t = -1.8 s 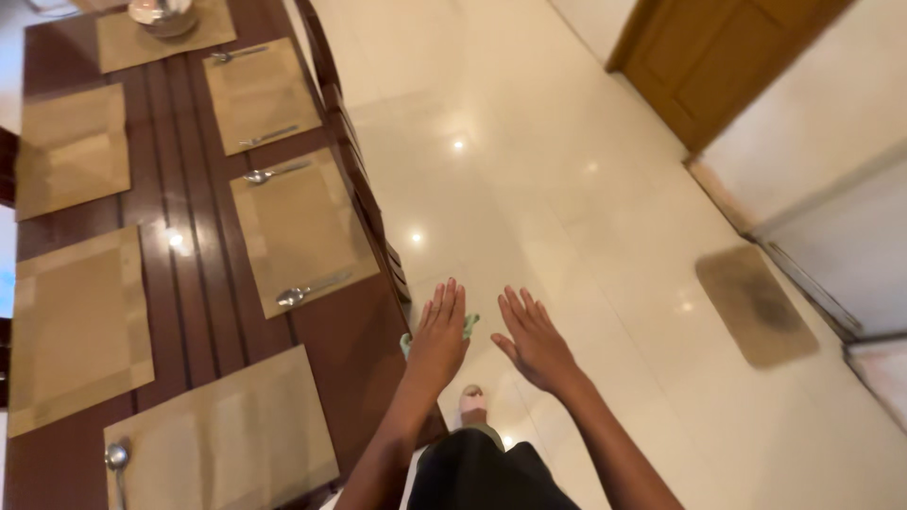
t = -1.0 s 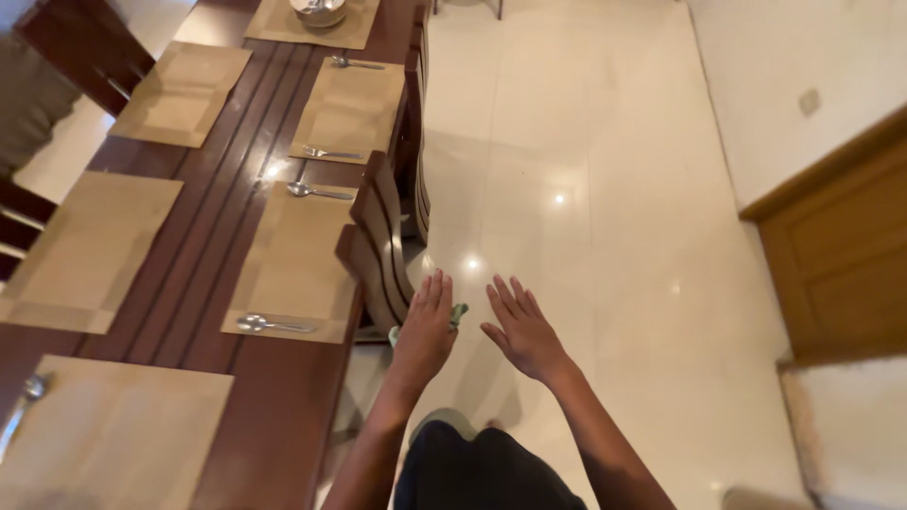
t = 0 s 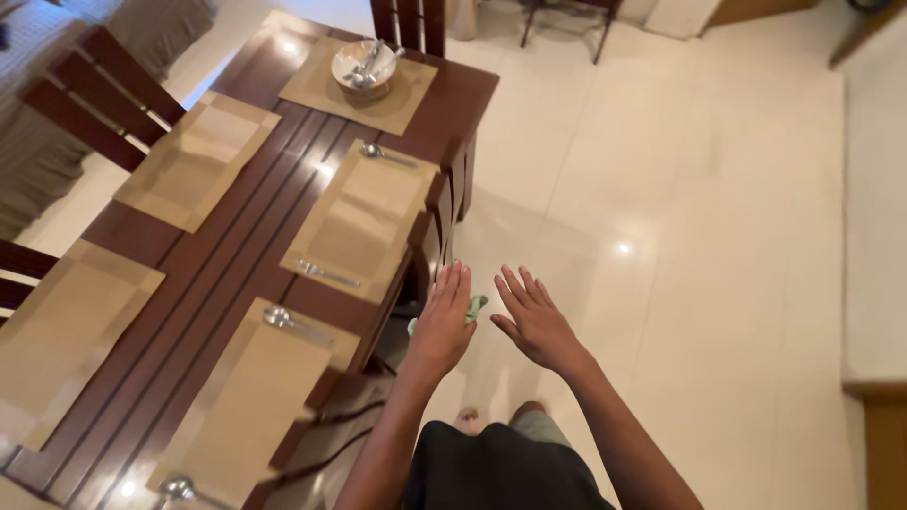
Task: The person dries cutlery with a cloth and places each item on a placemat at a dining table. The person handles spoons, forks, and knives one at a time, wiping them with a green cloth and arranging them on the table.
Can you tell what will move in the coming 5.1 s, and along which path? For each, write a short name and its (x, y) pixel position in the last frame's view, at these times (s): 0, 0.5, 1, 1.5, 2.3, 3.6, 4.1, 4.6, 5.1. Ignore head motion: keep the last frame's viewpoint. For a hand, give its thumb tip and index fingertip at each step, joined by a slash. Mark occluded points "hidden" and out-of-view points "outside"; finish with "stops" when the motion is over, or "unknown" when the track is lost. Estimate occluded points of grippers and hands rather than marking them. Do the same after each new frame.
green cloth: (473, 307) (485, 175) (462, 87) (436, 58) (417, 55) (388, 43) (394, 56) (383, 52) (379, 28)
metal fork: hidden hidden hidden hidden (378, 56) (385, 36) (386, 26) hidden hidden
left hand: (473, 323)/(463, 269) (487, 190)/(467, 142) (467, 103)/(439, 66) (444, 68)/(412, 46) (398, 46)/(407, 69) (384, 37)/(371, 47) (378, 55)/(371, 61) (388, 49)/(374, 54) (377, 29)/(365, 26)
right hand: (493, 320)/(498, 279) (502, 186)/(496, 154) (478, 96)/(467, 74) (442, 61)/(426, 44) (392, 56)/(384, 53) (404, 43)/(403, 51) (406, 23)/(395, 32) (414, 34)/(410, 41) (413, 37)/(415, 40)

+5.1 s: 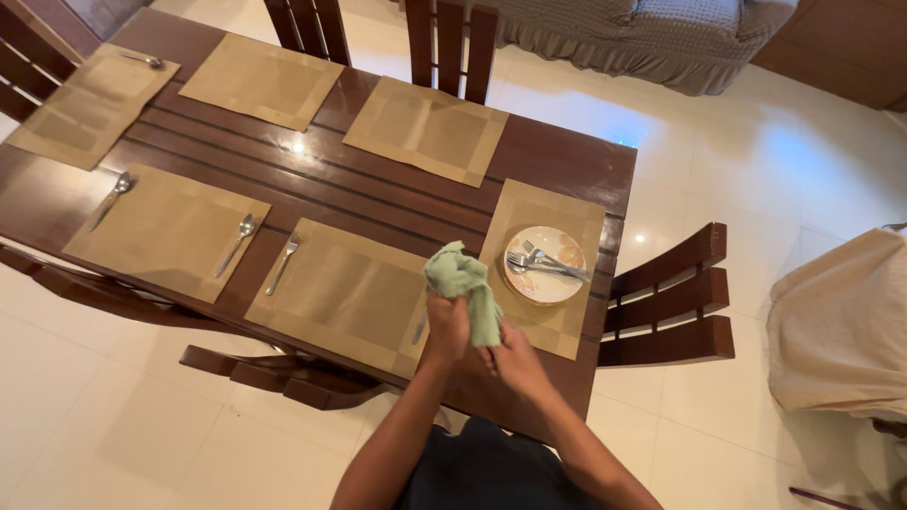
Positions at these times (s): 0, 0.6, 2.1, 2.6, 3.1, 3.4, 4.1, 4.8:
green cloth: (466, 286) (476, 281) (468, 286) (438, 275) (459, 291) (467, 281) (456, 284) (481, 304)
metal fork: hidden hidden (498, 315) (485, 292) (481, 326) (489, 324) (484, 331) (473, 265)
left hand: (463, 284)/(464, 268) (473, 285)/(475, 273) (458, 276)/(466, 266) (412, 255)/(429, 250) (440, 259)/(457, 265) (453, 268)/(456, 259) (440, 260)/(448, 259) (471, 281)/(480, 274)
right hand: (483, 333)/(479, 337) (490, 310)/(489, 316) (493, 317)/(489, 318) (509, 320)/(500, 309) (476, 337)/(475, 330) (484, 330)/(479, 341) (479, 337)/(475, 351) (495, 338)/(486, 349)

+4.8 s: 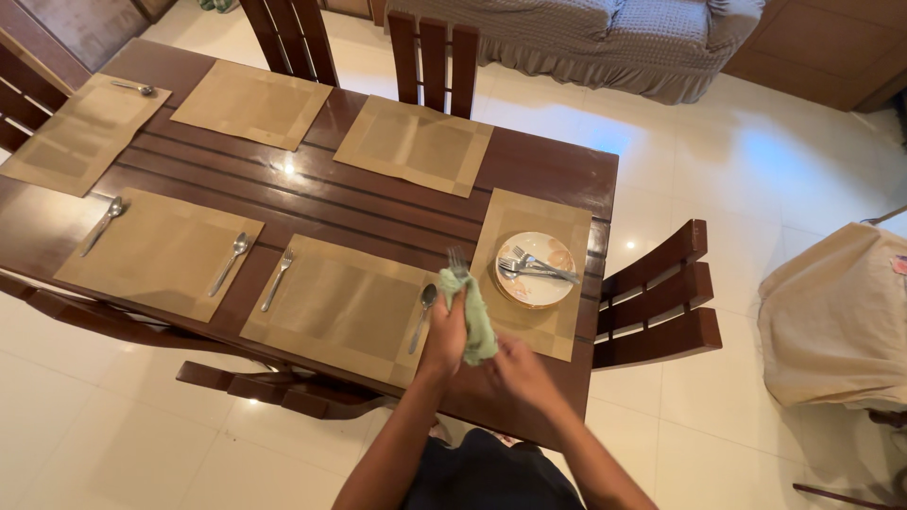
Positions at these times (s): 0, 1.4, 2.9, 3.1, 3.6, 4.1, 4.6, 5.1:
green cloth: (471, 313) (501, 366) (449, 303) (458, 308) (429, 289) (444, 313) (442, 310) (472, 288)
metal fork: (461, 275) (515, 292) (470, 351) (475, 367) (485, 305) (471, 332) (472, 333) (481, 326)
left hand: (459, 291)/(468, 284) (507, 338)/(508, 326) (432, 271)/(430, 260) (443, 279)/(441, 274) (389, 282)/(396, 271) (422, 271)/(441, 284) (416, 269)/(438, 277) (457, 284)/(459, 273)
right hand: (486, 346)/(478, 357) (521, 273)/(516, 276) (466, 353)/(460, 346) (468, 355)/(462, 341) (502, 324)/(490, 314) (473, 341)/(466, 327) (479, 340)/(471, 335) (483, 323)/(479, 311)

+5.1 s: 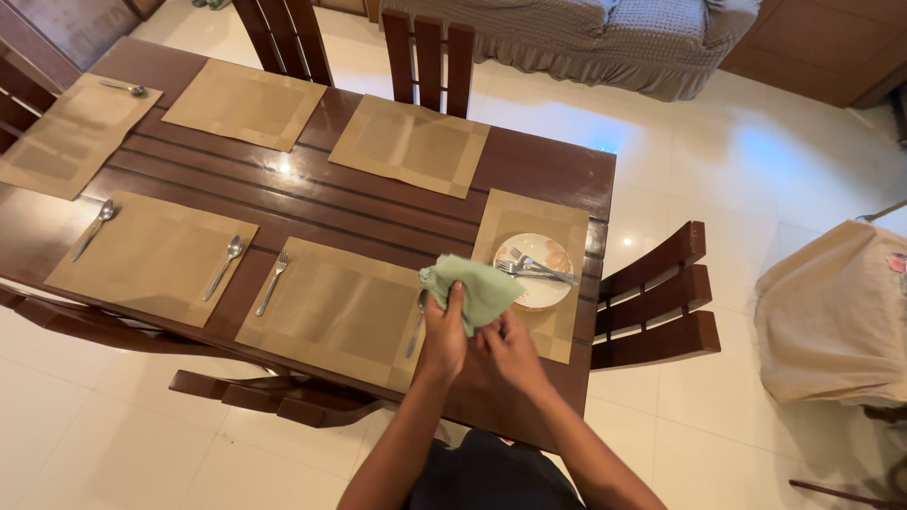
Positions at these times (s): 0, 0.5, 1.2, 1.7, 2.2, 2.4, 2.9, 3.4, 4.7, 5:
green cloth: (472, 289) (414, 270) (479, 305) (471, 329) (446, 301) (441, 303) (438, 309) (441, 290) (446, 303) (434, 304)
metal fork: (480, 327) (488, 320) (529, 259) (503, 268) (473, 292) (474, 294) (481, 330) (481, 329) (481, 328) (470, 333)
left hand: (456, 284)/(458, 274) (399, 270)/(393, 263) (444, 328)/(451, 306) (470, 331)/(471, 310) (443, 328)/(456, 297) (450, 317)/(455, 299) (444, 303)/(446, 284) (455, 301)/(459, 291) (447, 295)/(455, 289) (416, 279)/(428, 290)
right hand: (482, 324)/(478, 312) (501, 340)/(497, 332) (515, 288)/(514, 288) (497, 297)/(507, 273) (481, 321)/(478, 322) (482, 322)/(478, 324) (473, 333)/(468, 331) (473, 334)/(469, 332) (476, 334)/(475, 328) (481, 342)/(479, 340)

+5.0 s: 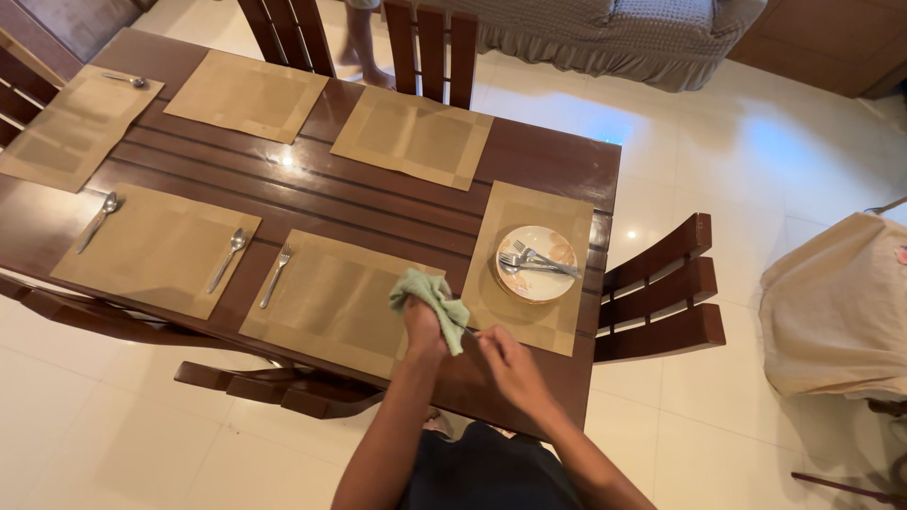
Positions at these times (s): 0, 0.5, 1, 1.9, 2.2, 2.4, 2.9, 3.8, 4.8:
green cloth: (437, 302) (451, 299) (443, 299) (456, 308) (489, 328) (496, 343) (475, 329) (444, 298) (432, 302)
metal fork: (472, 331) (482, 332) (470, 348) (494, 308) (501, 296) (516, 283) (498, 315) (474, 340) (474, 333)
left hand: (418, 277)/(430, 288) (454, 292)/(463, 287) (431, 277)/(447, 282) (448, 290)/(465, 299) (494, 318)/(502, 322) (502, 331)/(503, 333) (476, 311)/(488, 319) (434, 279)/(448, 280) (403, 273)/(431, 281)
right hand: (483, 341)/(481, 339) (479, 341)/(477, 326) (471, 359)/(470, 366) (499, 314)/(497, 319) (505, 281)/(501, 282) (525, 260)/(522, 262) (489, 308)/(487, 304) (481, 345)/(469, 357) (491, 344)/(490, 348)

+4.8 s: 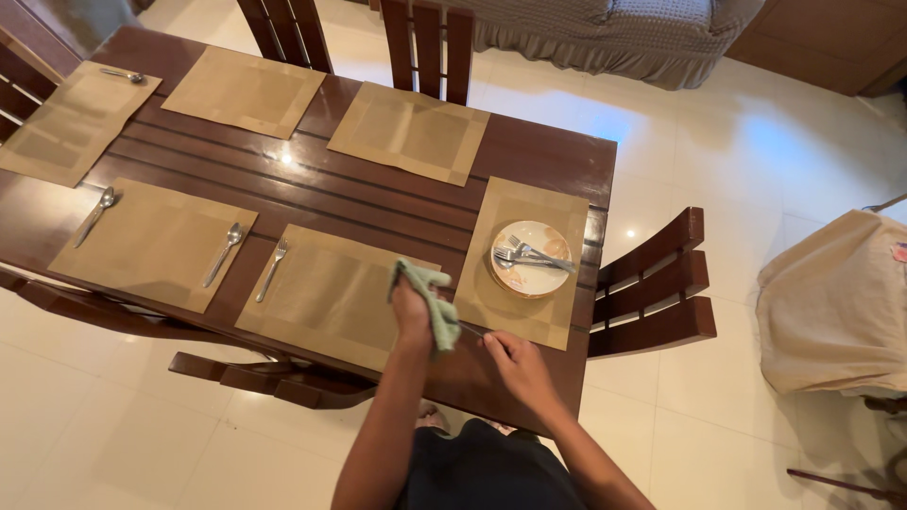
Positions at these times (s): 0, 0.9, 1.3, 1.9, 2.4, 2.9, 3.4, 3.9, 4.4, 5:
green cloth: (431, 299) (452, 289) (443, 294) (463, 305) (478, 324) (487, 336) (478, 368) (466, 404) outside outside
metal fork: (472, 330) (478, 333) (476, 340) (484, 314) (491, 292) (496, 284) (517, 278) (444, 306) (242, 414) outside
left hand: (402, 270)/(430, 278) (453, 281)/(463, 281) (414, 272)/(440, 271) (454, 281)/(468, 291) (479, 304)/(489, 322) (493, 324)/(497, 331) (475, 342)/(485, 356) (437, 364)/(442, 365) (243, 494)/(263, 488) outside
right hand: (489, 341)/(488, 345) (481, 339)/(472, 345) (479, 344)/(472, 349) (480, 348)/(479, 356) (491, 288)/(489, 287) (494, 305)/(490, 305) (519, 280)/(514, 279) (450, 301)/(445, 302) (250, 411)/(250, 415) outside

